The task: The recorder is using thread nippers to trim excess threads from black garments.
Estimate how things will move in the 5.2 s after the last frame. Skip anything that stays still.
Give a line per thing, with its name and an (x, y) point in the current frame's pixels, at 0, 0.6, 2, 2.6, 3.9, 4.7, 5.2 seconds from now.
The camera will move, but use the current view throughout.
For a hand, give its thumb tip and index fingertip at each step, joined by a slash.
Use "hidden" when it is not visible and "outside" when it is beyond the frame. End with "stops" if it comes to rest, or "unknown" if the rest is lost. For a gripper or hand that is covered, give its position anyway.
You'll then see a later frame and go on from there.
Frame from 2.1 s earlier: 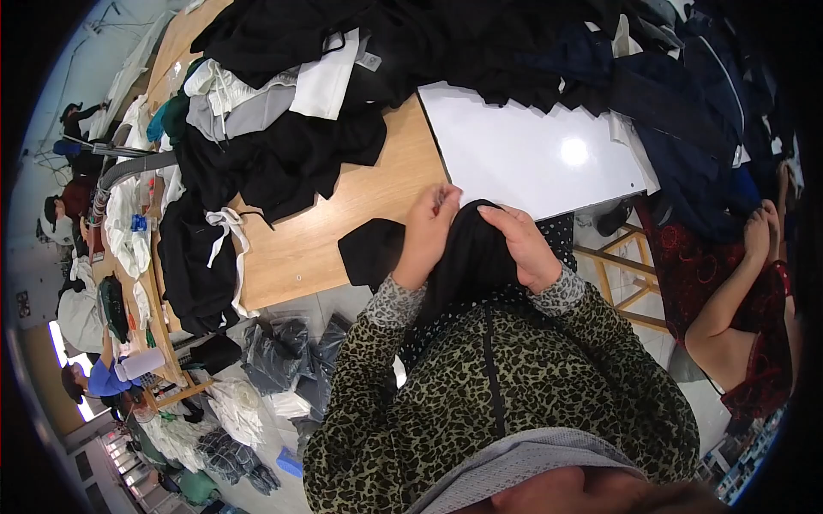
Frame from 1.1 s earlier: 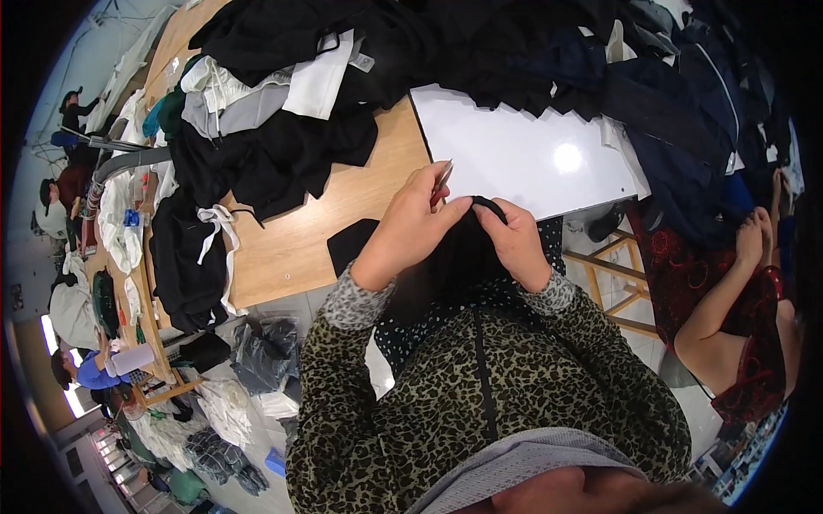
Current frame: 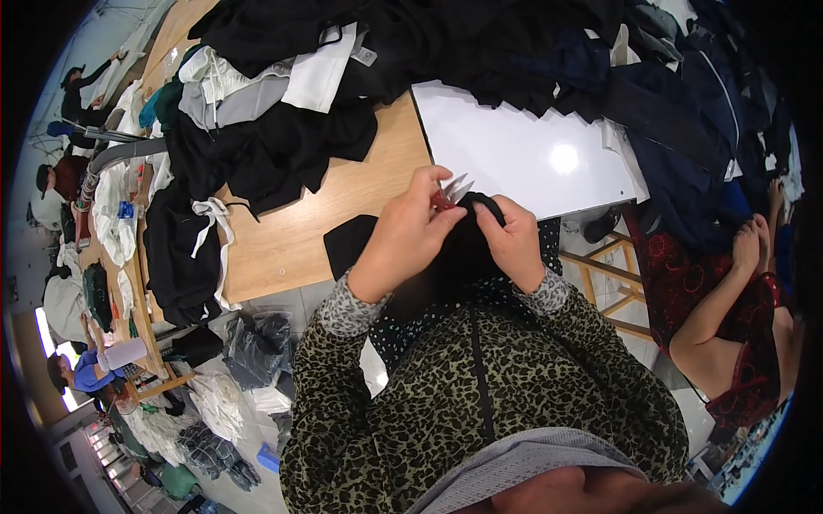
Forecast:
thread nippers: (450, 194) (428, 216) hidden hidden hidden hidden (295, 205)
black drawstring pants: (457, 254) (445, 266) (446, 254) (478, 217) (464, 235) (466, 260) (454, 256)
left hand: (458, 211)/(446, 180) (446, 237)/(440, 225) (287, 210)/(280, 204) (362, 163)/(358, 162) (336, 199)/(338, 182) (448, 206)/(463, 185) (329, 220)/(336, 191)
right hand: (478, 207)/(484, 216) (480, 273)/(470, 230) (612, 251)/(623, 232) (582, 177)/(574, 178) (606, 143)/(588, 182) (514, 251)/(514, 243) (578, 234)/(577, 233)

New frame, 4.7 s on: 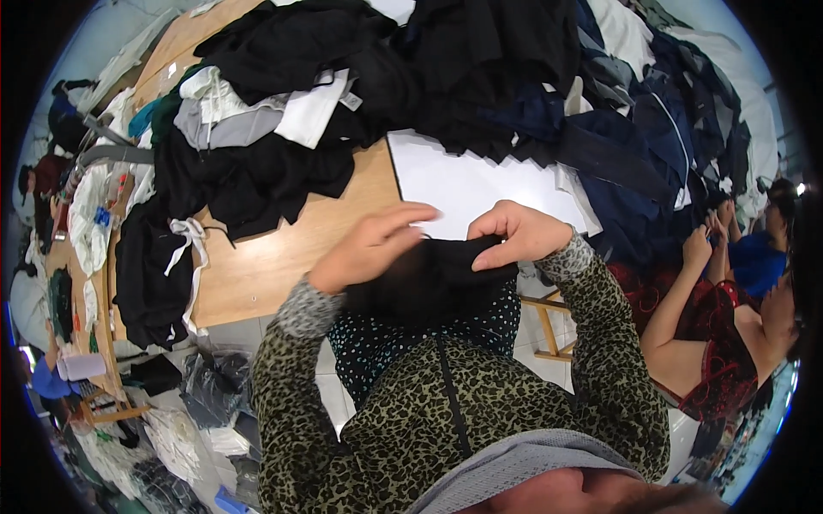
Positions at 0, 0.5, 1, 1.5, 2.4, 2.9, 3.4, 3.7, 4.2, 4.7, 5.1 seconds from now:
thread nippers: hidden (283, 225) hidden hidden hidden hidden hidden hidden hidden hidden (355, 244)
black drawstring pants: (435, 280) (423, 278) (437, 283) (434, 286) (449, 274) (451, 273) (446, 277) (449, 273) (483, 275) (473, 295) (433, 292)
left hand: (419, 234)/(432, 217) (313, 241)/(320, 218) (335, 268)/(345, 258) (341, 266)/(354, 260) (353, 295)/(343, 297) (354, 294)/(348, 293) (352, 307)/(339, 299) (335, 293)/(332, 290) (429, 299)/(403, 295) (448, 267)/(430, 259) (382, 252)/(366, 252)
right hand: (478, 268)/(477, 263) (533, 258)/(533, 259) (541, 259)/(541, 262) (555, 281)/(538, 260) (553, 235)/(577, 247) (545, 239)/(567, 248) (544, 245)/(558, 252) (531, 248)/(555, 256) (507, 249)/(514, 239) (508, 282)/(507, 269) (496, 292)/(488, 294)

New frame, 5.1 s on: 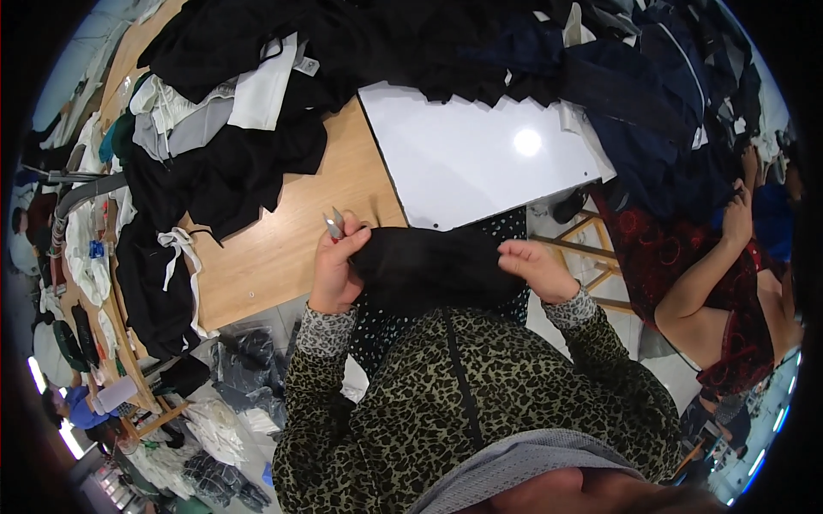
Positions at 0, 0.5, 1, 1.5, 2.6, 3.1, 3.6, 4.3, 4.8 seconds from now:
thread nippers: (336, 227) (300, 245) (301, 249) (309, 252) (359, 261) (314, 281) (317, 284) (359, 258) (456, 155)
black drawstring pants: (431, 267) (444, 261) (444, 261) (444, 260) (418, 224) (429, 236) (433, 238) (464, 232) (503, 276)
left hand: (366, 232)/(349, 235) (330, 247)/(313, 247) (334, 248)/(314, 249) (343, 251)/(324, 253) (354, 233)/(350, 217) (305, 259)/(301, 237) (308, 263)/(307, 246) (360, 266)/(355, 229) (542, 192)/(555, 174)
right hand: (502, 258)/(494, 260) (593, 231)/(550, 232) (601, 242)/(562, 241) (608, 226)/(571, 231) (447, 247)/(419, 292) (541, 223)/(515, 215) (547, 220)/(526, 211) (577, 231)/(569, 208) (419, 196)/(457, 173)

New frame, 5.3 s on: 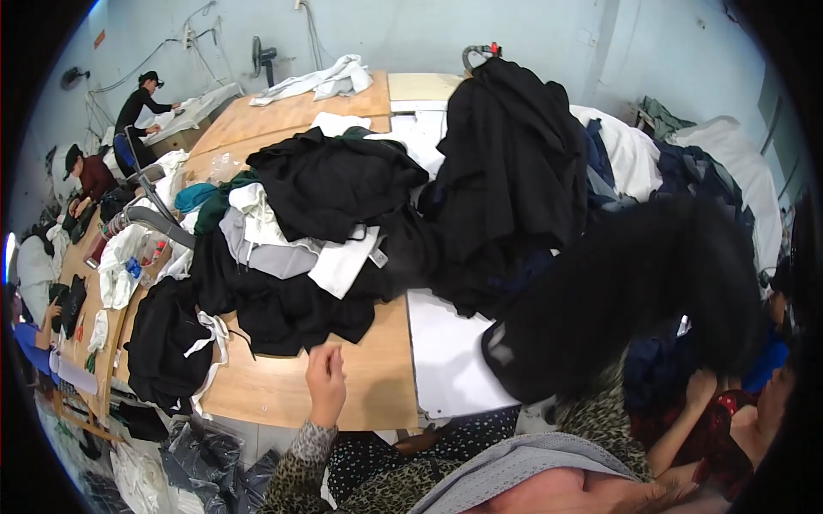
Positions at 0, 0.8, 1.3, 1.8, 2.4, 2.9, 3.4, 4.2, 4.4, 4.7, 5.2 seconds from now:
thread nippers: (369, 397) (312, 414) (313, 414) (309, 412) (298, 409) (310, 408) (321, 406) (418, 425) hidden hidden hidden
black drawstring pants: (617, 296) (471, 187) (471, 185) (479, 251) stops
black drawstring pants: (337, 180) (337, 180) (337, 180) (312, 192) (408, 188) (442, 345) (405, 380) (381, 380) (381, 378) (393, 385) (394, 388)
left hand: (337, 353)/(340, 350) (310, 412)/(304, 404) (313, 410)/(306, 404) (307, 409)/(302, 402) (306, 400)/(298, 394) (328, 373)/(319, 359) (332, 407)/(318, 394) (435, 439)/(435, 423) (424, 427)/(424, 427) (389, 405)/(393, 406) (377, 400)/(383, 399)
right hand: (630, 58)/(679, 56) (491, 130)/(490, 118) (492, 165)/(485, 139) (355, 234)/(335, 205) (422, 153)/(422, 118) (507, 194)/(497, 167) (474, 391)/(482, 375) (455, 432)/(448, 418) (467, 435)/(462, 419) (485, 379)/(479, 388) (506, 367)/(488, 382)

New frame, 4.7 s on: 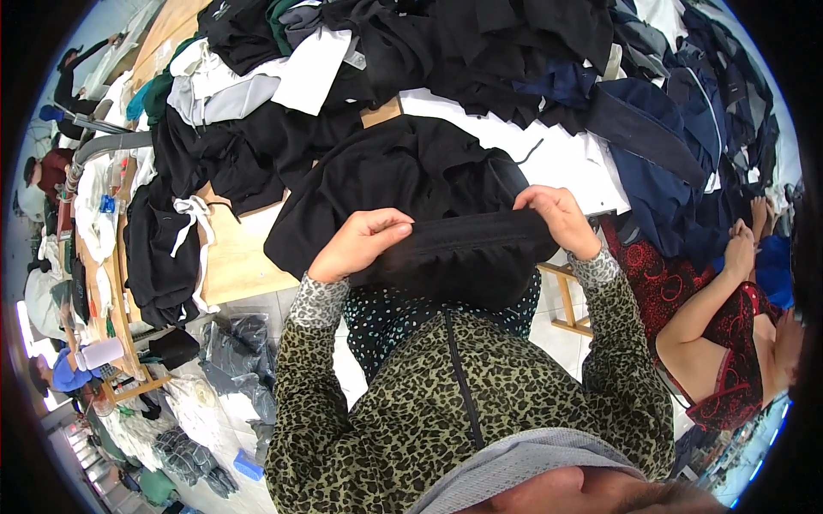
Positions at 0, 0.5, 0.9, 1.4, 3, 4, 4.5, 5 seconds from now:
left hand: (408, 229)/(413, 230) (393, 223)/(400, 221) (400, 221)/(411, 216) (429, 257)/(427, 242) (434, 270)/(429, 254) (411, 248)/(414, 243) (408, 244)/(410, 239) (401, 246)/(407, 243)
right hand: (530, 197)/(520, 208) (556, 184)/(530, 201) (568, 174)/(537, 193) (514, 207)/(512, 201) (504, 242)/(507, 223) (512, 244)/(521, 238) (516, 249)/(522, 245) (518, 257)/(519, 247)

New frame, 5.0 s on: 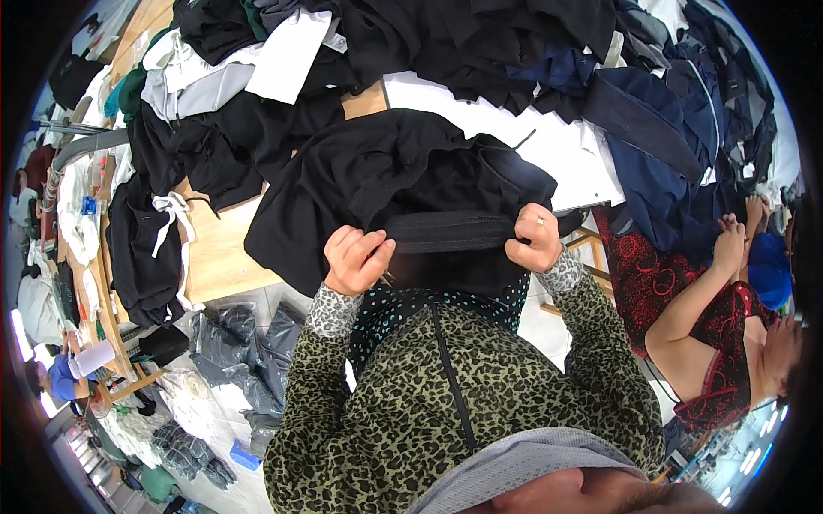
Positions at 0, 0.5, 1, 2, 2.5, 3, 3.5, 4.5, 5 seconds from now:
thread nippers: (386, 279) (388, 278) (414, 279) (425, 265) (445, 231) (433, 235) (429, 231) (422, 222) (418, 220)
black drawstring pants: (396, 195) (398, 194) (394, 191) (388, 192) (379, 195) (376, 197) (380, 197) stops
left hand: (385, 242)/(391, 240) (384, 243)/(392, 240) (413, 242)/(425, 240) (423, 241)/(432, 234) (468, 238)/(460, 195) (462, 250)/(467, 215) (454, 244)/(455, 221) (455, 234)/(456, 223) (449, 222)/(449, 211)
right hand: (508, 252)/(510, 243) (506, 238)/(499, 228) (509, 216)/(504, 206) (493, 210)/(494, 190) (482, 225)/(478, 226) (472, 251)/(464, 200) (476, 244)/(471, 210) (465, 234)/(472, 224) (457, 225)/(455, 212)

